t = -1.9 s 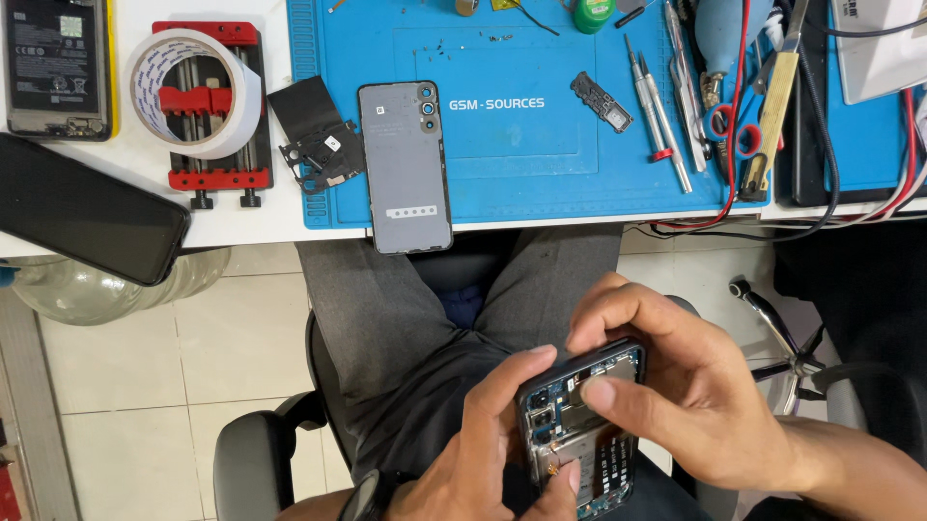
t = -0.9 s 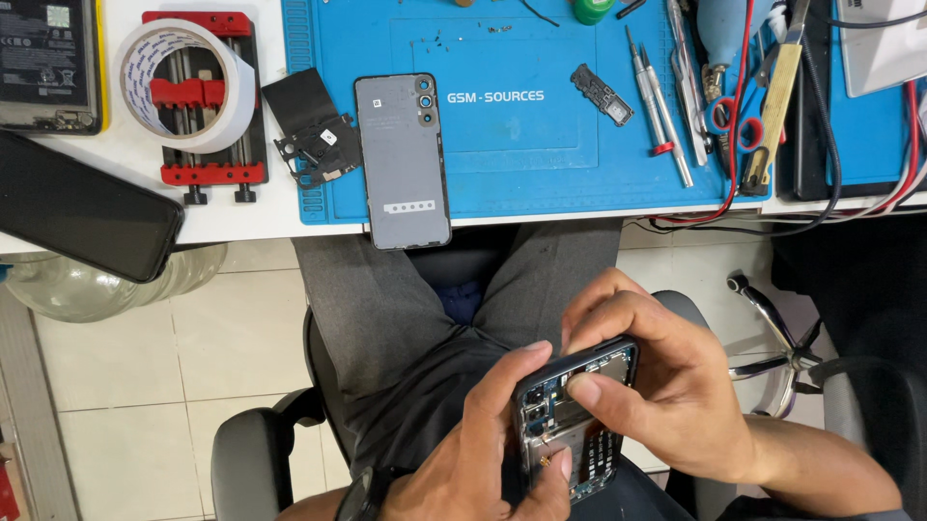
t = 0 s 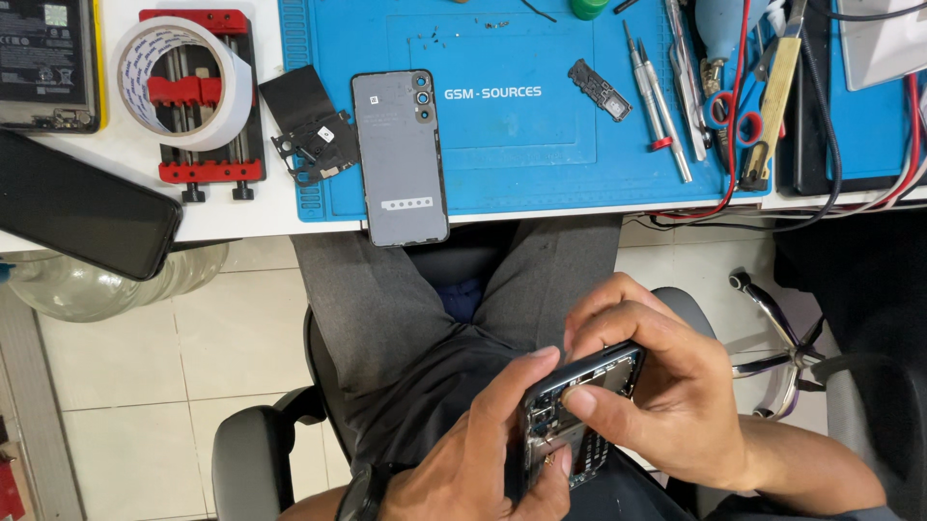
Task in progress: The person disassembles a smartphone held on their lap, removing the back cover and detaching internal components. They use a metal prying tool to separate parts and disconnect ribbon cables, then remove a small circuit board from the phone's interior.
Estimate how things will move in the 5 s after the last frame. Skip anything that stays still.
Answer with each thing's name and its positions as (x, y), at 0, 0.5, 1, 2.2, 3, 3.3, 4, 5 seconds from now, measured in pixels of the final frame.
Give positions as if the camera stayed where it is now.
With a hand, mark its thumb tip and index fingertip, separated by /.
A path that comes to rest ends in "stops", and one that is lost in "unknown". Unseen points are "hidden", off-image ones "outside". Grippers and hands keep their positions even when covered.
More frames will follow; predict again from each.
opened smartphone with exposed circuit board and battery: (579, 426) (567, 424) (558, 415) (541, 472) (507, 450) (505, 441) (505, 446) (523, 427)
tiny black camera module with flex connector: hidden hidden hidden (546, 365) (508, 357) (506, 349) (509, 354) hidden
left hand: (561, 462)/(537, 353) (556, 457)/(536, 338) (545, 443)/(530, 327) (536, 482)/(520, 343) (501, 473)/(492, 331) (498, 467)/(487, 327) (498, 469)/(497, 333) (505, 459)/(504, 362)
right hand: (572, 401)/(576, 365) (583, 371)/(566, 358) (575, 356)/(559, 341) (559, 382)/(562, 368) (516, 357)/(527, 345) (522, 361)/(522, 339) (522, 366)/(524, 345) (538, 387)/(535, 376)

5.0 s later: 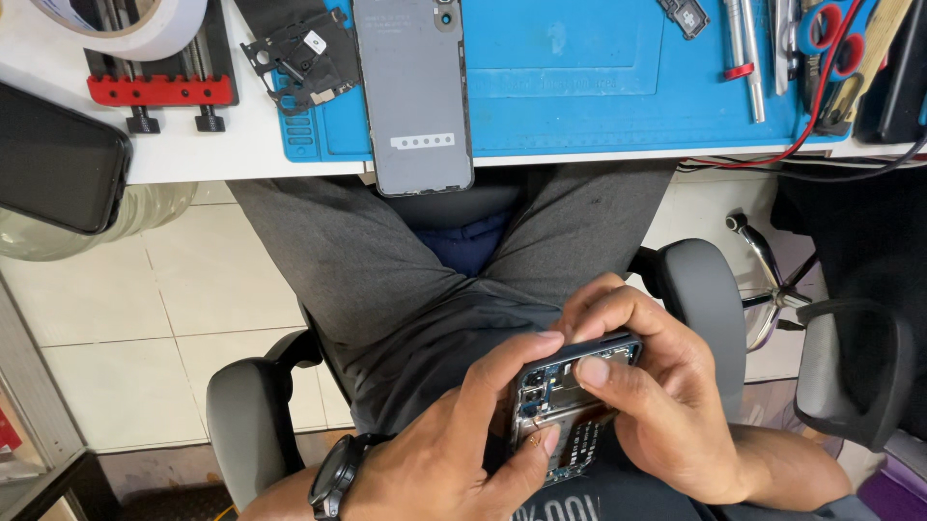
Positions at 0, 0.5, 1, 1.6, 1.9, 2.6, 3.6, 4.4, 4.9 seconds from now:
opened smartphone with exposed circuit board and battery: (569, 414) (563, 409) (565, 402) (557, 400) (557, 402) (559, 406) (570, 389) (642, 304) (724, 332)
tiny black camera module with flex connector: hidden hidden hidden (567, 330) (564, 326) (571, 331) (585, 308) hidden hidden
left hand: (546, 446)/(545, 338) (543, 439)/(539, 330) (543, 436)/(541, 332) (542, 417)/(541, 304) (543, 417)/(538, 295) (544, 427)/(543, 301) (535, 335)/(570, 287) (658, 378)/(647, 218) (658, 293)/(762, 204)
right hand: (591, 372)/(583, 355) (590, 378)/(581, 350) (588, 373)/(581, 352) (576, 345)/(578, 329) (575, 341)/(576, 324) (579, 348)/(582, 329) (595, 325)/(596, 304) (682, 215)/(672, 199) (859, 244)/(920, 166)

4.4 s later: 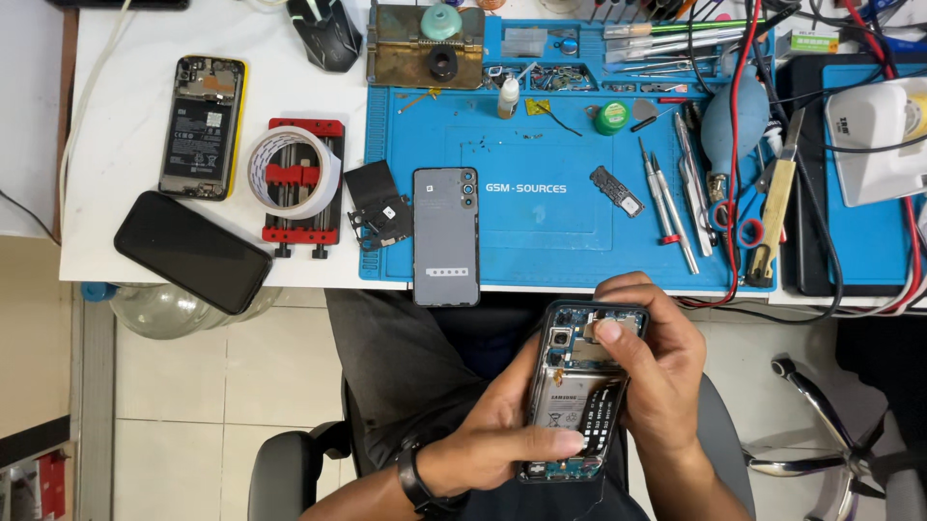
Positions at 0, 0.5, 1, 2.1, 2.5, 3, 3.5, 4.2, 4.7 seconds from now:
opened smartphone with exposed circuit board and battery: (579, 392) (612, 405) (612, 444) (637, 435) (672, 434) (663, 433) (644, 427) (628, 437) (622, 467)
left hand: (573, 437)/(589, 333) (558, 370)/(642, 325) (573, 458)/(615, 345) outside/(641, 382) (720, 472)/(697, 410) (706, 469)/(681, 411) (696, 461)/(660, 403) (636, 506)/(629, 361) (600, 513)/(632, 369)
right hand: (605, 331)/(603, 321) (682, 351)/(719, 307) (625, 383)/(656, 372) (699, 426)/(679, 398) (774, 437)/(747, 413) (756, 436)/(710, 413) (729, 410)/(690, 413) (673, 405)/(670, 381) (645, 406)/(650, 390)

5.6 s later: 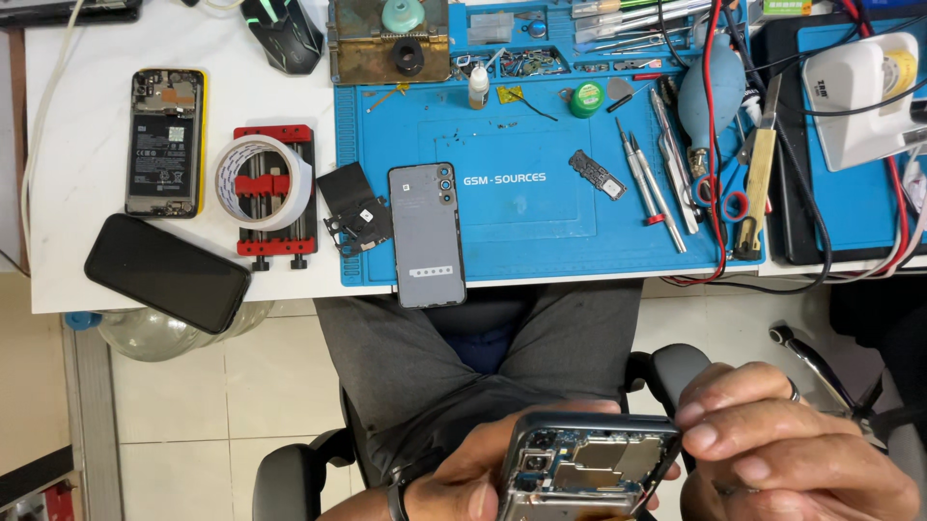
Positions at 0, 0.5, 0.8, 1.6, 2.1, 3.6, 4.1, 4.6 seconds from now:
opened smartphone with exposed circuit board and battery: (584, 492) (594, 488) (580, 494) (563, 480) (558, 462) (573, 453) (568, 410) (567, 389)
tiny black camera module with flex connector: hidden hidden (702, 463) (668, 408) (658, 389) (678, 419) (607, 375) hidden
left hand: (497, 502)/(611, 417) (503, 506)/(617, 438) (506, 515)/(599, 413) (460, 507)/(584, 389) (474, 487)/(579, 368) (504, 474)/(590, 392) (516, 457)/(571, 333) (530, 451)/(569, 314)
right hand: (759, 494)/(742, 480) (781, 504)/(754, 492) (752, 465)/(724, 450) (703, 409)/(685, 401) (691, 394)/(678, 383) (719, 426)/(703, 416) (617, 399)/(626, 390) (581, 376)/(590, 371)

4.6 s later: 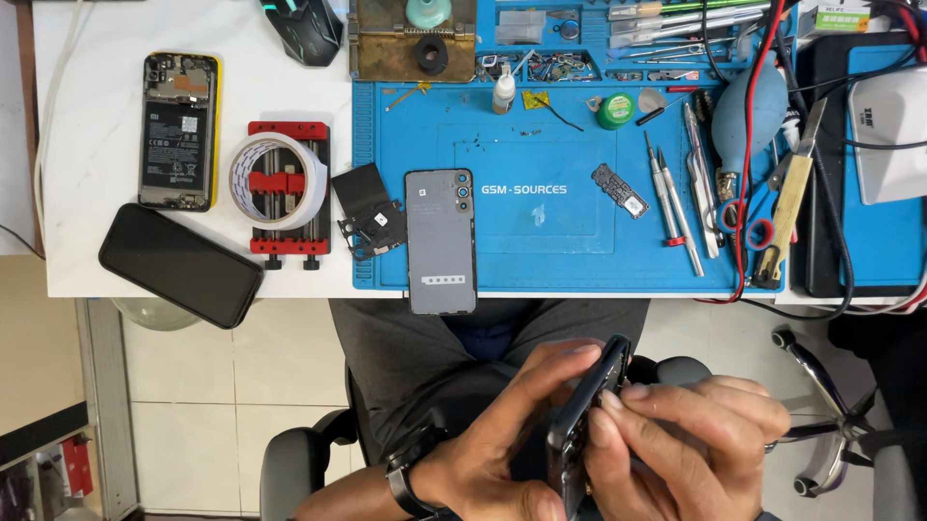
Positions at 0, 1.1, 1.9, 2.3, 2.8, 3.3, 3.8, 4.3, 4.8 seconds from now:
opened smartphone with exposed circuit board and battery: (585, 441) (564, 463) (566, 476) (570, 483) (564, 468) (562, 461) (554, 456) (562, 438) (555, 411)
tiny black camera module with flex connector: hidden hidden hidden hidden hidden hidden hidden (594, 366) (572, 335)
left hand: (549, 518)/(592, 363) (504, 502)/(585, 366) (520, 507)/(596, 380) (510, 495)/(588, 405) (514, 478)/(557, 432) (507, 467)/(550, 425) (503, 449)/(561, 416) (511, 412)/(567, 359) (517, 395)/(570, 340)
right hand: (598, 423)/(609, 418) (602, 458)/(591, 403) (618, 437)/(605, 412) (617, 436)/(614, 373) (602, 417)/(600, 408) (601, 413)/(596, 405) (601, 398)/(600, 397) (604, 382)/(598, 371) (576, 349)/(577, 331)

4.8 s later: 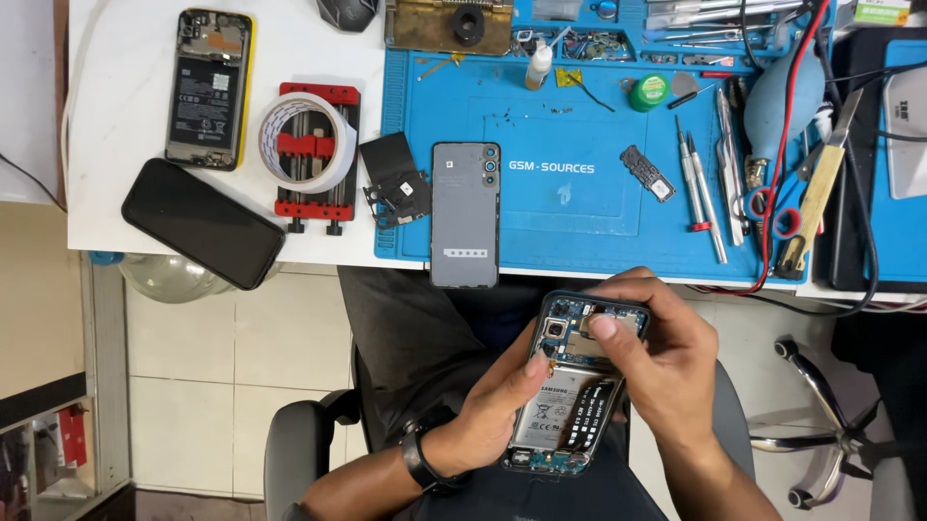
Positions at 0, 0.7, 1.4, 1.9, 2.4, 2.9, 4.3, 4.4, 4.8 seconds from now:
opened smartphone with exposed circuit board and battery: (575, 384) (514, 402) (513, 392) (555, 297) (553, 279) (554, 291) (553, 359) (552, 359) (552, 370)
left hand: (540, 362)/(592, 315) (508, 393)/(536, 344) (514, 387)/(525, 324) (567, 324)/(559, 259) (561, 295)/(561, 243) (543, 303)/(554, 239) (523, 322)/(588, 286) (519, 321)/(590, 290) (501, 325)/(597, 312)
right hand: (599, 323)/(600, 306) (529, 341)/(539, 307) (526, 325)/(526, 328) (575, 253)/(577, 261) (568, 235)/(567, 239) (568, 240)/(565, 246) (586, 297)/(569, 282) (598, 293)/(566, 283) (607, 301)/(595, 281)

